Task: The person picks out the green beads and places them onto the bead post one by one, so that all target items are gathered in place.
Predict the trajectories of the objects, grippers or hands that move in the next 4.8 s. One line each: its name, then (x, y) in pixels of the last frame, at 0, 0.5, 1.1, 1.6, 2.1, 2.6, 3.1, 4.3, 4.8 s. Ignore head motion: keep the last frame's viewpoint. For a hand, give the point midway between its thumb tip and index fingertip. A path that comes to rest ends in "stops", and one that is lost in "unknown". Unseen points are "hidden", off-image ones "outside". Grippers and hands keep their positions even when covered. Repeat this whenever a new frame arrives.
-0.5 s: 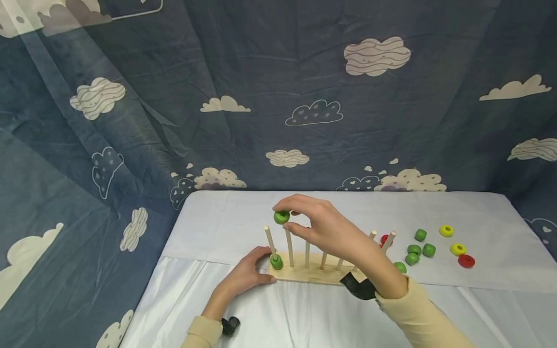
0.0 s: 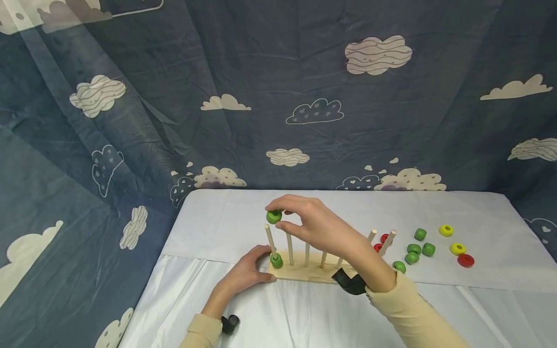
green wooden bead: (273, 217) (267, 221) (267, 228) (275, 255) stops
right hand: (281, 220) (274, 226) (274, 231) (277, 227) (287, 238) (295, 270) (316, 284) (371, 272) (372, 271)

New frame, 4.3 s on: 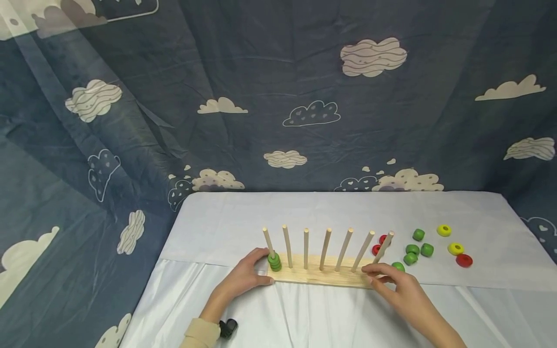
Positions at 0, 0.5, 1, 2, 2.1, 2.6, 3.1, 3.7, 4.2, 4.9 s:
green wooden bead: (398, 267) (398, 267) (398, 267) (400, 270) (400, 271) (398, 278) (400, 275) (405, 266) (413, 252) (416, 231)
right hand: (370, 274) (371, 272) (381, 272) (398, 271) (399, 272) (400, 278) (401, 275) (402, 263) (412, 246) (416, 229)

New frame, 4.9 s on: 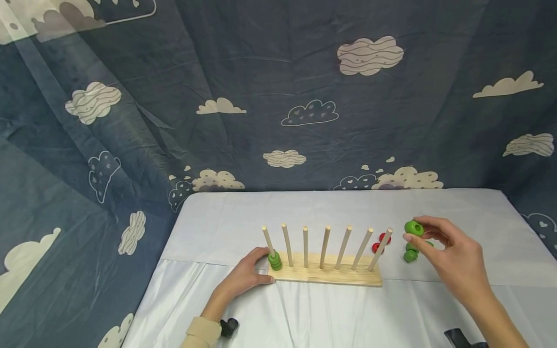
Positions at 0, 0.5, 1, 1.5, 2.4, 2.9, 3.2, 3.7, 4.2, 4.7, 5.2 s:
green wooden bead: (413, 228) (405, 216) (392, 210) (364, 207) (328, 209) (306, 212) (294, 213) (277, 216) (267, 220) (265, 225) (265, 228)
right hand: (415, 226) (407, 216) (396, 212) (372, 213) (336, 214) (314, 216) (302, 217) (284, 220) (275, 224) (272, 229) (272, 231)

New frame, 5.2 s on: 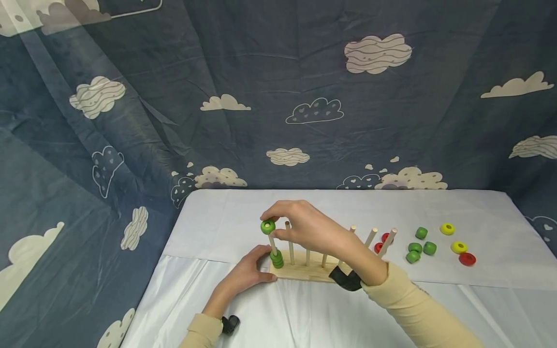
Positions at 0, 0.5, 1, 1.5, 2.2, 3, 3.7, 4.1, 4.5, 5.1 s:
green wooden bead: (267, 226) (275, 252) stops
right hand: (275, 230) (282, 223) (298, 240) (308, 268) (336, 284) (388, 280) (428, 261) (431, 246) stops

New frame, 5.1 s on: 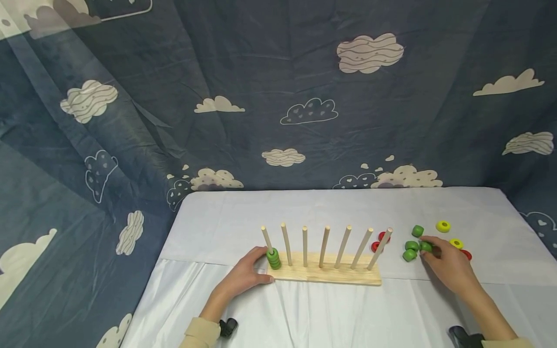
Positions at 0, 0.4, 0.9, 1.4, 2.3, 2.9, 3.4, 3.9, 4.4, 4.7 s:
green wooden bead: (426, 246) (427, 248) (426, 241) (427, 234) (416, 220) (404, 209) (390, 202) (376, 201) (354, 201) (338, 201)
right hand: (428, 246) (429, 247) (428, 239) (427, 231) (421, 220) (407, 212) (392, 206) (380, 205) (358, 207) (344, 207)

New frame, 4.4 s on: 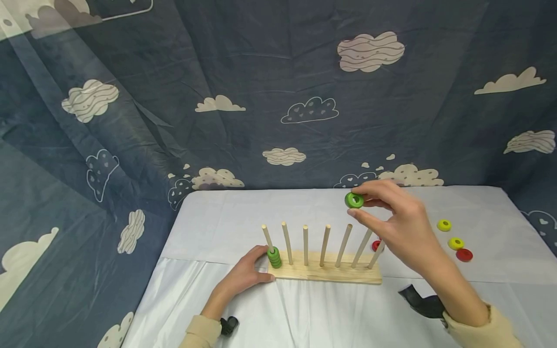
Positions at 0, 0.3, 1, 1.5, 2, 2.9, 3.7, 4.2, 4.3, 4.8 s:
green wooden bead: (354, 200) (339, 200) (306, 204) (289, 209) (273, 213) (263, 226) (272, 248) stops
right hand: (359, 206) (344, 206) (313, 209) (296, 212) (281, 216) (271, 227) (277, 223) (291, 251) (295, 259) (317, 278)

